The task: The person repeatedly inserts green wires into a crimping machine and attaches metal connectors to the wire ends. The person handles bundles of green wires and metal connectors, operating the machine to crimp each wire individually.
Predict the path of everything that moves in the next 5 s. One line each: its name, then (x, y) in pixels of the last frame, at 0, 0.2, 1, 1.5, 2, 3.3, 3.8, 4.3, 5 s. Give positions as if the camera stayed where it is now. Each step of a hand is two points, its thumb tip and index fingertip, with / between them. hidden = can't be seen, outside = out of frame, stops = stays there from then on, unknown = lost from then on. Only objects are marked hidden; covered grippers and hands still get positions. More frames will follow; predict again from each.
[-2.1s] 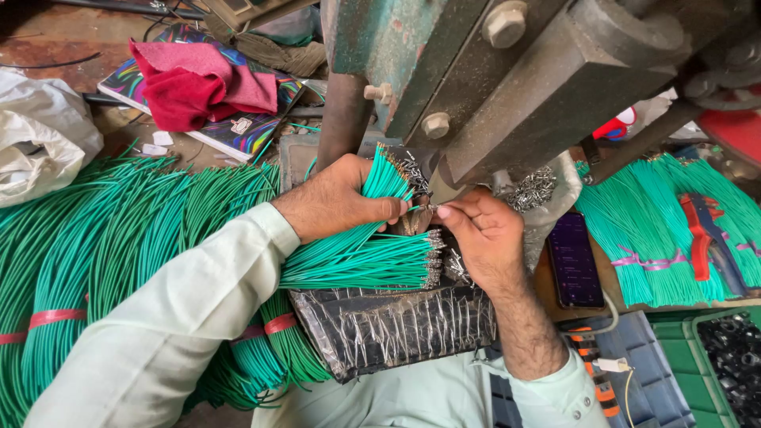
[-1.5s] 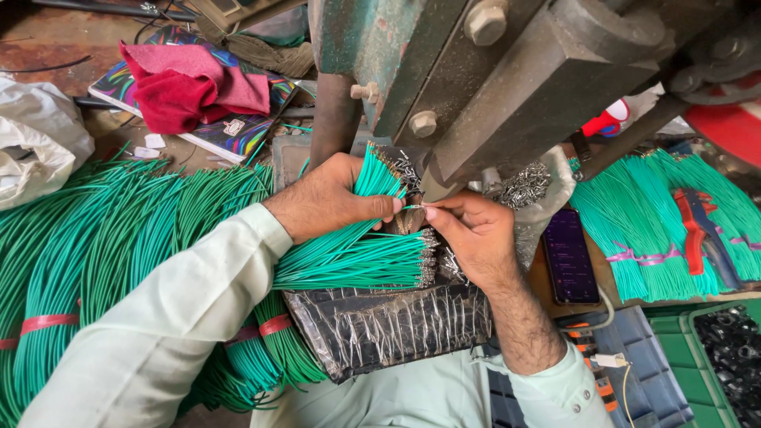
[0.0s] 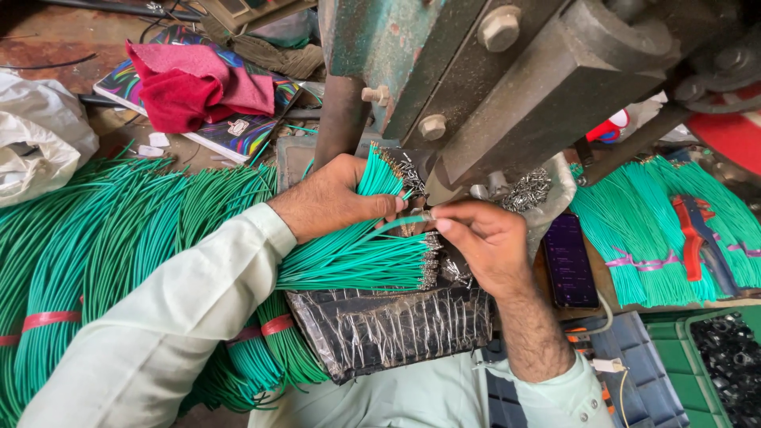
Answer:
right hand: (443, 223)/(439, 211) (460, 265)/(452, 253) (439, 214)/(438, 206) (437, 218)/(433, 209) (463, 248)/(465, 243) (428, 217)/(429, 205) (449, 199)/(445, 194) (451, 272)/(445, 258) (435, 210)/(432, 203)

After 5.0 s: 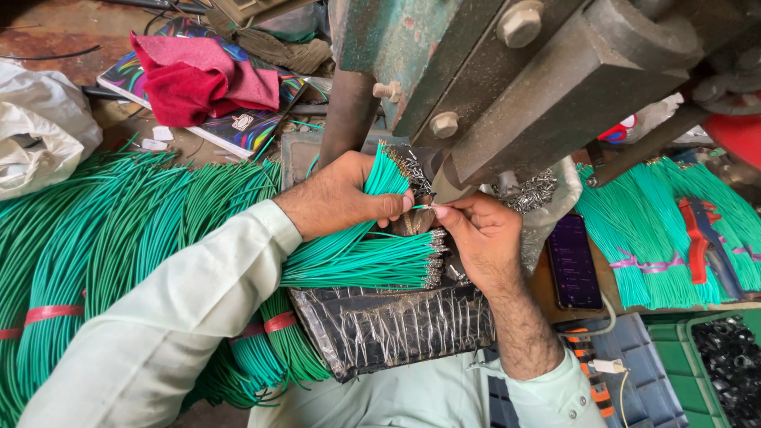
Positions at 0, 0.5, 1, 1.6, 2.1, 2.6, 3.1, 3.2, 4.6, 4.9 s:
right hand: (442, 210)/(439, 202) (446, 218)/(444, 205) (461, 256)/(465, 247) (441, 212)/(438, 204) (471, 256)/(466, 245) (468, 225)/(462, 215) (439, 213)/(436, 207) (440, 214)/(437, 208) stops

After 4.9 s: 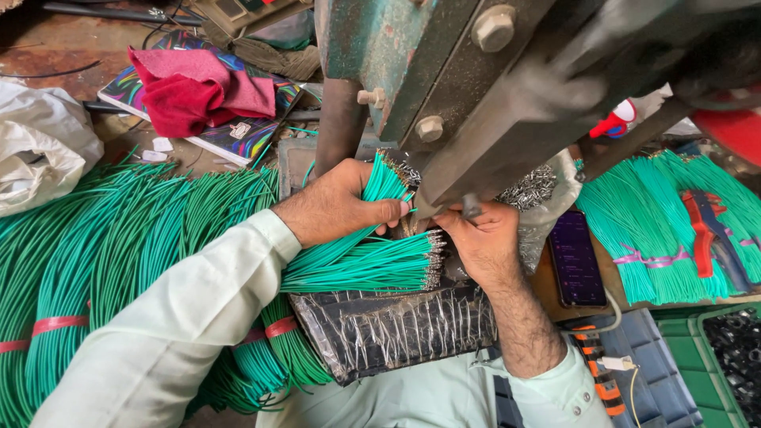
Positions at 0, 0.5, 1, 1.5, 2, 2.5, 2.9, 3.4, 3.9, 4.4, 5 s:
right hand: (438, 214)/(437, 211) (470, 268)/(467, 254) (452, 217)/(451, 201) (434, 214)/(435, 209) (484, 273)/(479, 260) (445, 216)/(440, 207) (439, 211)/(436, 206) (435, 216)/(431, 211) (480, 282)/(477, 277) (439, 212)/(435, 209) (439, 220)/(434, 213)

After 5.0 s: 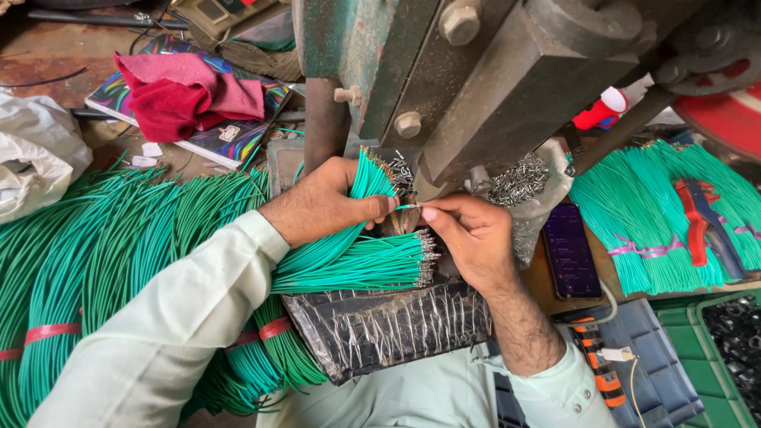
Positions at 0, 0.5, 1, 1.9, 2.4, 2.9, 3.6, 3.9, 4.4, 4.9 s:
handful of metal connectors: hidden (513, 192) (476, 251) (459, 281) stops
single green wire: hidden hidden hidden (400, 202) (408, 207) (395, 224) hidden hidden hidden hidden
left hand: (395, 207)/(391, 212) (399, 229)/(395, 214) (396, 223)/(395, 210) (396, 213)/(397, 211) (400, 209)/(398, 212) (398, 217)/(401, 209) (398, 212)/(394, 212) (399, 208)/(393, 211) (396, 206)/(398, 208) (400, 213)/(398, 213)
right hand: (431, 215)/(426, 208) (511, 192)/(511, 179) (484, 252)/(475, 244) (473, 209)/(471, 201) (428, 210)/(426, 203) (439, 223)/(433, 211) (449, 213)/(443, 203) (428, 209)/(425, 203) (433, 222)/(430, 211) (458, 248)/(456, 239)

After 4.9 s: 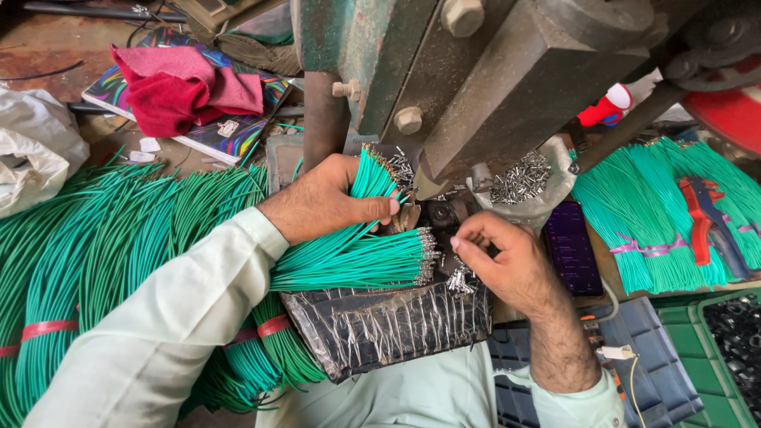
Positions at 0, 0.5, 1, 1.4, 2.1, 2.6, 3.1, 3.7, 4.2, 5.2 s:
right hand: (458, 245)/(455, 236) (426, 207)/(423, 202) (444, 231)/(437, 222) (468, 260)/(468, 254) (430, 209)/(427, 202) (425, 207)/(423, 202) (469, 250)/(461, 240) (435, 207)/(430, 198) (426, 207)/(421, 200) (431, 207)/(428, 200)

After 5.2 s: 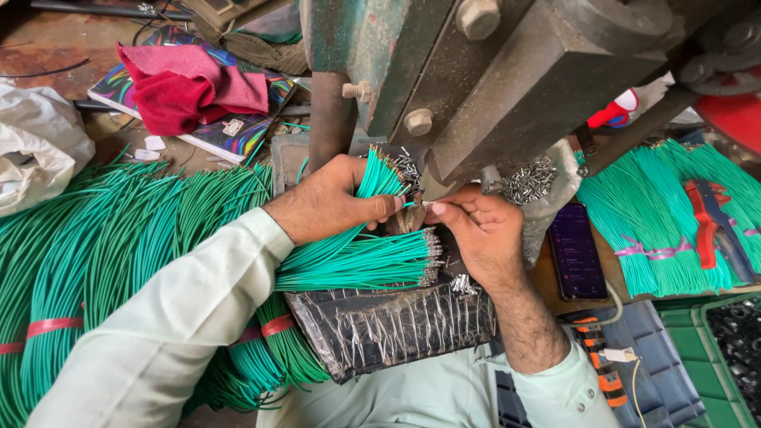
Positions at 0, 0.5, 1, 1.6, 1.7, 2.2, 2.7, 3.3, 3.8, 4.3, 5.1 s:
single green wire: hidden hidden (407, 196) (411, 205) (410, 205) (398, 227) hidden hidden hidden hidden hidden
left hand: (401, 207)/(395, 213) (401, 207)/(392, 213) (401, 212)/(400, 213) (399, 208)/(395, 214) (400, 208)/(397, 214) (402, 221)/(401, 211) (400, 214)/(398, 213) (400, 209)/(400, 212) (399, 225)/(400, 211) (398, 220)/(397, 216) (402, 209)/(399, 214)
right hand: (436, 209)/(433, 202) (432, 211)/(428, 205) (465, 261)/(462, 252) (437, 209)/(433, 207) (431, 209)/(428, 204) (444, 226)/(439, 212) (455, 234)/(452, 225) (431, 210)/(428, 202) (463, 258)/(459, 246) (481, 234)/(478, 228) (432, 210)/(429, 203)

